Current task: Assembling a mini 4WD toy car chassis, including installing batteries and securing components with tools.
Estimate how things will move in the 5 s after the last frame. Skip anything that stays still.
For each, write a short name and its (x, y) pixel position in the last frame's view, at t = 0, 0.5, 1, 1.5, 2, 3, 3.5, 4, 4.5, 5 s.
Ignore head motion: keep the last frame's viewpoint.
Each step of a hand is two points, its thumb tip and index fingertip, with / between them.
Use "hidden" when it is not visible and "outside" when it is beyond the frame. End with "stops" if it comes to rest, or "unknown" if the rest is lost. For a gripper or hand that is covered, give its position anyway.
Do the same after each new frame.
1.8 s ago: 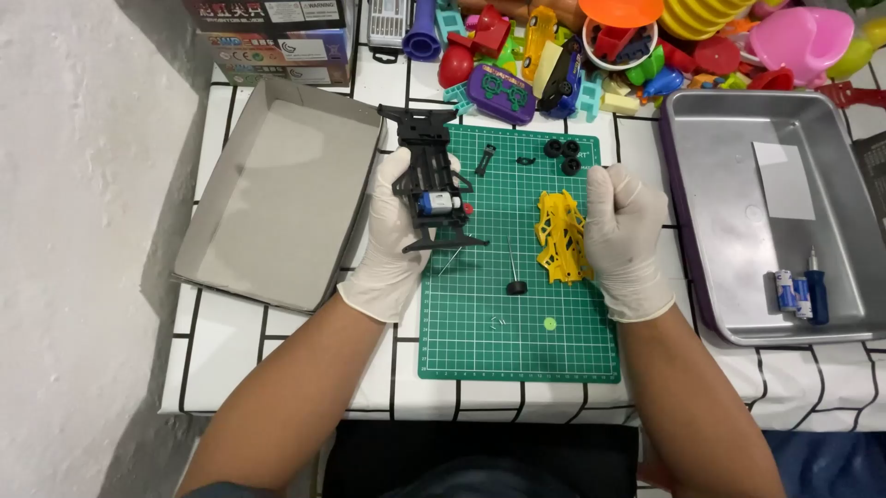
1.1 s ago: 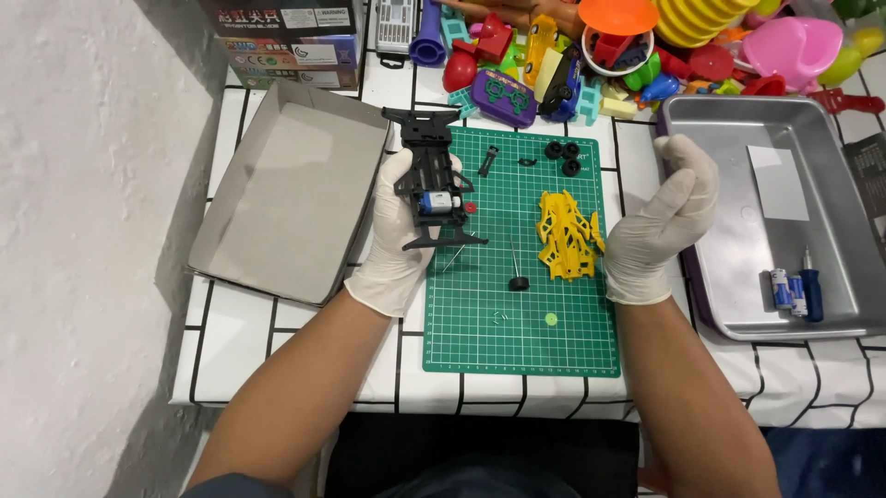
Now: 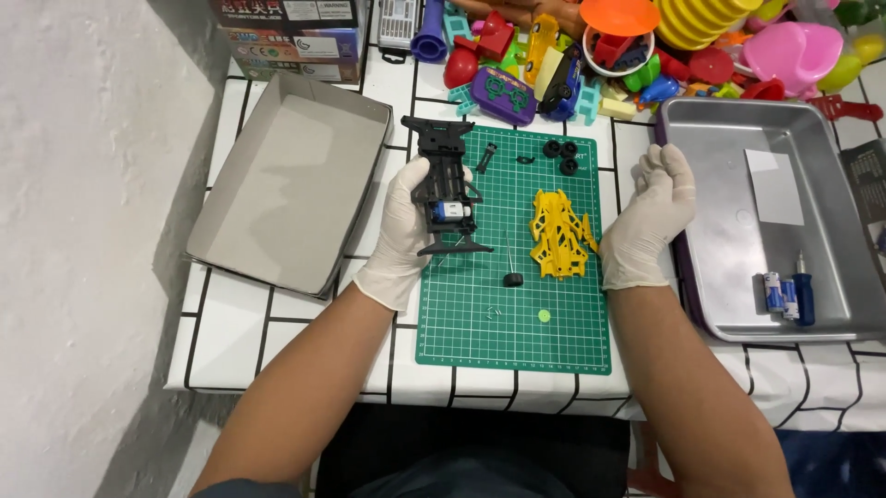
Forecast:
black toy car chassis with motor: (446, 187) (450, 191) (443, 183) (467, 178) (468, 232) (472, 284) (480, 295) (536, 298) (554, 298) (561, 298)
black wheel with metal axle: (512, 278) (512, 278) (513, 278) (530, 335) (515, 370) (526, 386) (541, 364) (609, 356) (626, 357) (628, 356)
left hand: (436, 161)/(455, 153) (436, 170)/(448, 150) (433, 161)/(446, 150) (443, 167)/(470, 140) (439, 235)/(455, 188) (449, 298)/(452, 244) (469, 325)/(461, 260) (549, 338)/(540, 294) (540, 294)/(517, 296) (516, 258)/(521, 252)
right hand: (655, 172)/(667, 148) (623, 180)/(605, 159) (514, 287)/(511, 271) (528, 334)/(532, 321) (516, 370)/(525, 360) (531, 387)/(532, 378) (541, 367)/(546, 352) (613, 360)/(620, 342) (624, 360)/(637, 343) (630, 358)/(640, 341)

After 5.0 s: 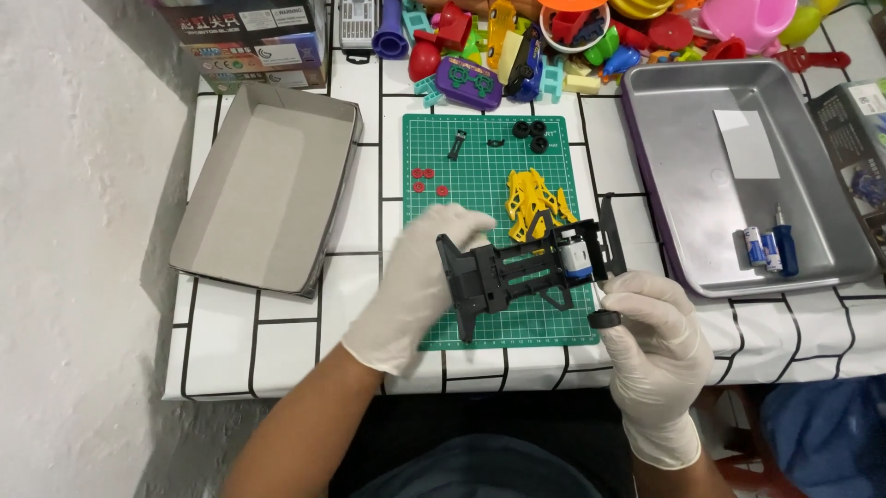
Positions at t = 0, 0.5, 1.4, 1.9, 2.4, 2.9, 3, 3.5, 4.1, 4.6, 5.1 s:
black toy car chassis with motor: (532, 268) (437, 271) (443, 270) (443, 272) (443, 271) (443, 267) (445, 261) (445, 243) (430, 200) (446, 195) (449, 201)
black wheel with metal axle: (604, 318) (495, 291) (482, 297) (482, 294) (481, 292) (488, 285) (491, 282) (503, 250) (481, 169) (498, 173) (505, 186)
small light green gear: hidden hidden (464, 241) (463, 245) (463, 241) (463, 235) (464, 227) (459, 205) (421, 157) hidden hidden
left hand: (487, 236)/(494, 230) (457, 189)/(464, 174) (451, 233)/(467, 236) (453, 235)/(463, 242) (453, 233)/(466, 234) (453, 228)/(448, 246) (453, 221)/(453, 236) (450, 200)/(462, 198) (417, 158)/(424, 144) (424, 171)/(425, 148) (432, 182)/(433, 159)
right hand: (603, 319)/(610, 301) (493, 292)/(493, 281) (485, 302)/(481, 284) (484, 296)/(479, 281) (484, 297)/(480, 278) (491, 288)/(488, 272) (496, 284)/(492, 268) (502, 255)/(497, 230) (480, 182)/(481, 143) (498, 182)/(501, 151) (497, 199)/(502, 168)

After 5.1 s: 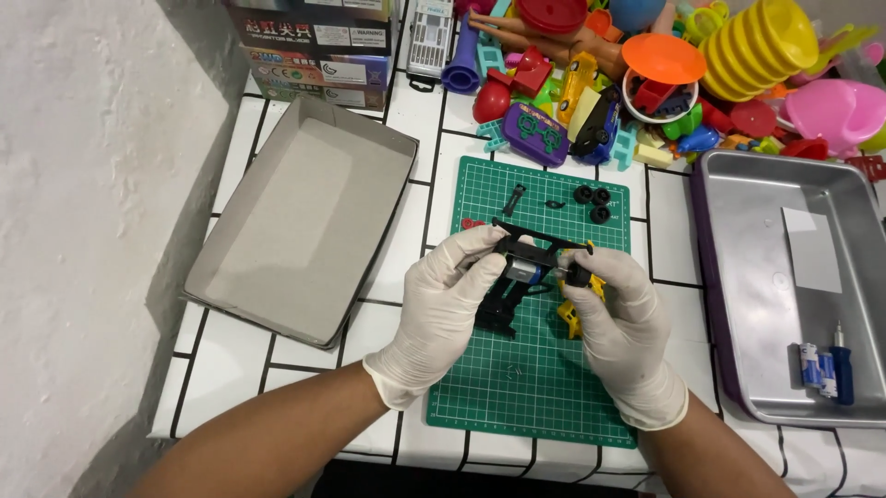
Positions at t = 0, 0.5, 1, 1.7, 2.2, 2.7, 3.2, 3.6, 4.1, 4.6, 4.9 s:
black toy car chassis with motor: (514, 279) (516, 282) (521, 284) (523, 282) (551, 201) (466, 227) (484, 233) (491, 241) stops
black wheel with metal axle: (577, 274) (574, 276) (568, 276) (566, 284) (563, 267) (472, 289) (475, 293) (480, 298) hidden hidden hidden
small light green gear: hidden hidden hidden (530, 251) (606, 223) (512, 249) (523, 264) (527, 278) stops
black toy wheel: (599, 214) (599, 214) (599, 214) (599, 214) (599, 214) (599, 214) (599, 215) (599, 224) (546, 252) (545, 256) (545, 262)
left hand: (502, 260)/(506, 232) (507, 262)/(513, 234) (515, 262)/(516, 231) (508, 260)/(483, 180) (562, 296)/(547, 207) (455, 219)/(504, 211) (473, 221)/(525, 231) (489, 230)/(536, 242) (501, 232)/(529, 227) (508, 236)/(531, 227) (509, 237)/(533, 233)
right hand: (565, 285)/(578, 254) (570, 287)/(580, 256) (562, 292)/(577, 262) (560, 270)/(564, 247) (588, 259)/(585, 230) (522, 311)/(502, 278) (604, 206)/(613, 214) (597, 226)/(610, 217) (539, 263)/(543, 245) (544, 260)/(549, 255) (543, 266)/(550, 263)

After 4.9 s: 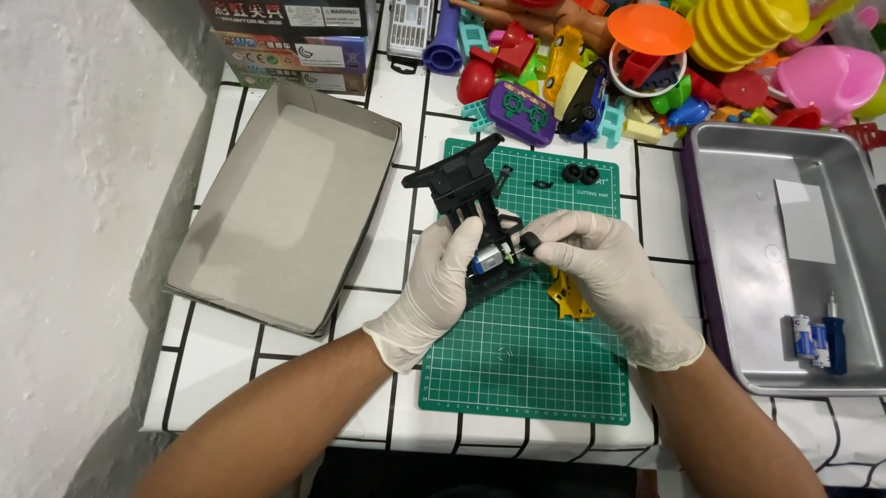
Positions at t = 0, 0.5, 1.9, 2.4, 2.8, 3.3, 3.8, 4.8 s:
black toy car chassis with motor: (476, 225) (478, 227) (483, 234) (486, 236) (480, 221) (480, 225) (513, 273) (520, 279)
black wheel with metal axle: hidden hidden hidden hidden hidden (454, 272) (474, 313) (484, 322)
small light green gear: (511, 256) (508, 261) (510, 267) (511, 269) (510, 257) (504, 266) (522, 323) (528, 329)
black toy wheel: (529, 242) (523, 247) (521, 260) (522, 263) (525, 250) (524, 264) (536, 323) (540, 330)
left hand: (490, 218)/(516, 214) (494, 220)/(513, 221) (504, 227)/(516, 256) (503, 227)/(517, 255) (505, 216)/(519, 222) (484, 205)/(519, 193) (524, 273)/(532, 243) (538, 274)/(527, 238)
right hand: (527, 247)/(534, 243) (522, 253)/(529, 254) (514, 271)/(524, 267) (518, 272)/(526, 270) (521, 259)/(531, 244) (538, 246)/(523, 241) (533, 249)/(548, 187) (530, 253)/(526, 198)

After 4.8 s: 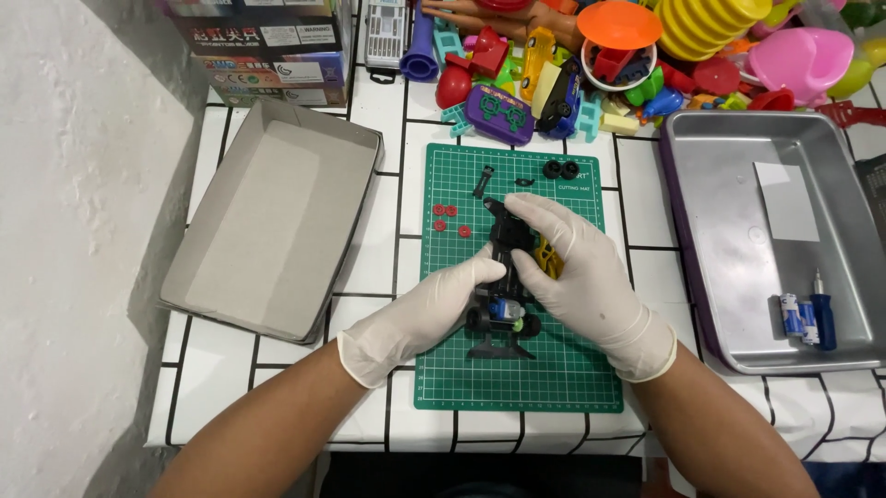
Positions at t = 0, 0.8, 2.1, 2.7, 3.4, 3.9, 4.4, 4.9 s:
black toy car chassis with motor: (507, 277) (506, 270) (504, 268) (496, 262) (495, 256) (498, 256) (492, 251) (492, 251)
small light green gear: (518, 325) (520, 313) (519, 311) (514, 306) (507, 299) (509, 300) (508, 293) (511, 292)
black toy wheel: (530, 325) (534, 314) (531, 315) (526, 308) (520, 298) (523, 301) (521, 292) (523, 291)
blue and white AA battery: (790, 314) hidden (506, 251) (485, 244) (489, 247) (490, 245) (484, 237) (483, 236)
left hand: (520, 270)/(512, 236) (496, 260)/(530, 252) (492, 256)/(515, 239) (497, 247)/(512, 228) (497, 240)/(522, 214) (493, 238)/(514, 220) (490, 234)/(518, 212) (485, 233)/(500, 215)
right hand: (517, 250)/(507, 197) (795, 296)/(805, 280) (511, 268)/(513, 252) (489, 269)/(484, 253) (502, 276)/(552, 179) (489, 274)/(505, 200) (500, 265)/(519, 205) (501, 263)/(517, 210)

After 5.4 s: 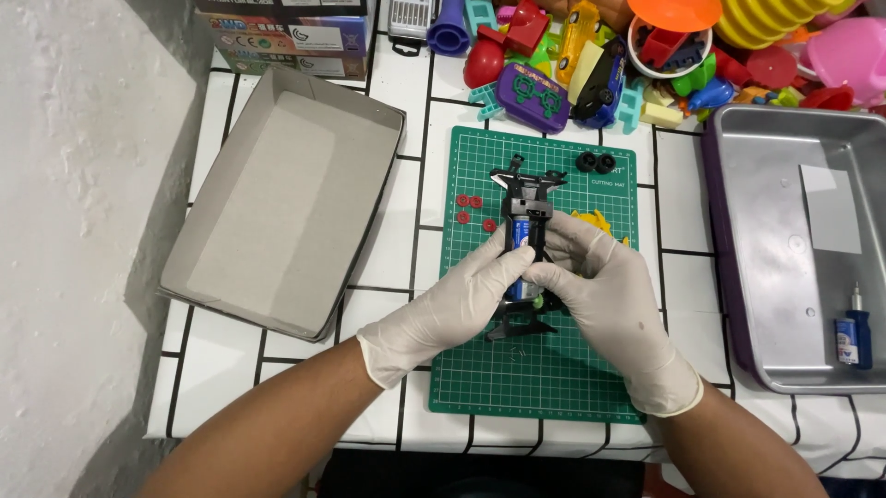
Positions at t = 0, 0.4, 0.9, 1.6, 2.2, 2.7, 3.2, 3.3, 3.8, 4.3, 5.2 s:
black toy car chassis with motor: (525, 255) (534, 251) (540, 258) (549, 269) (541, 265) (535, 255) (535, 254) (537, 257) (542, 261) (544, 263) (540, 268)
small light green gear: (537, 302) (551, 302) (558, 305) (568, 314) (562, 311) (556, 301) (553, 299) (553, 303) hidden hidden hidden
black toy wheel: (552, 302) (570, 305) (576, 308) (587, 317) (577, 313) (569, 302) (567, 300) (569, 303) (573, 309) stops
blue and white AA battery: (519, 243) (525, 242) (531, 248) (541, 259) (534, 253) (528, 244) (529, 243) (531, 245) (536, 253) (538, 256) (532, 262)
blue and white AA battery: (846, 340) (846, 340) (846, 340) (836, 321) (680, 247) (616, 242) (588, 247) (577, 255) (553, 260) stops
left hand: (530, 243)/(556, 212) (539, 250)/(558, 226) (545, 257)/(570, 227) (556, 271)/(572, 250) (549, 267)/(566, 252) (560, 258)/(563, 234) (549, 252)/(552, 232) (550, 256)/(554, 236) (562, 260)/(568, 242) (569, 268)/(575, 235) (554, 280)/(557, 260)
right hand: (528, 269)/(534, 209) (545, 270)/(549, 201) (746, 273)/(739, 267) (838, 334)/(831, 319) (686, 236)/(675, 189) (617, 225)/(606, 202) (585, 256)/(593, 198) (572, 264)/(598, 205) (559, 249)/(564, 222) (556, 256)/(570, 235) (550, 257)/(564, 226)

